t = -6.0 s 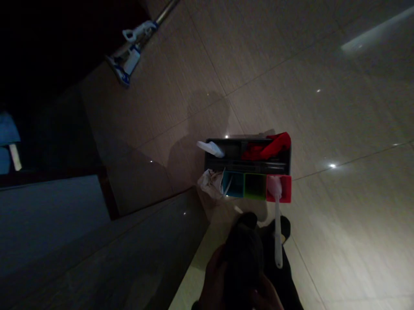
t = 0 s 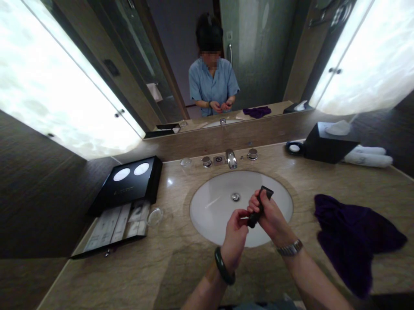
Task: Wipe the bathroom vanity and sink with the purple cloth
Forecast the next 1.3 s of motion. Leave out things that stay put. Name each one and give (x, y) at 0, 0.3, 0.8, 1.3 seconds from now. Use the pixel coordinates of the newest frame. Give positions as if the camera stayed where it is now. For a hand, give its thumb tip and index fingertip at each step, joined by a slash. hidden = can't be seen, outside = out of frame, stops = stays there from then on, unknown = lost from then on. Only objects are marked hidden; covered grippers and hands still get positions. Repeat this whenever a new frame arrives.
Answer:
small black tube: (259, 207) (256, 193) (263, 186) (256, 214)
left hand: (247, 232)/(248, 215) (245, 214)/(245, 198) (259, 203)/(254, 194) (262, 234)/(250, 214)
right hand: (262, 189)/(256, 195) (250, 184)/(248, 190) (261, 172)/(259, 178) (255, 192)/(251, 208)

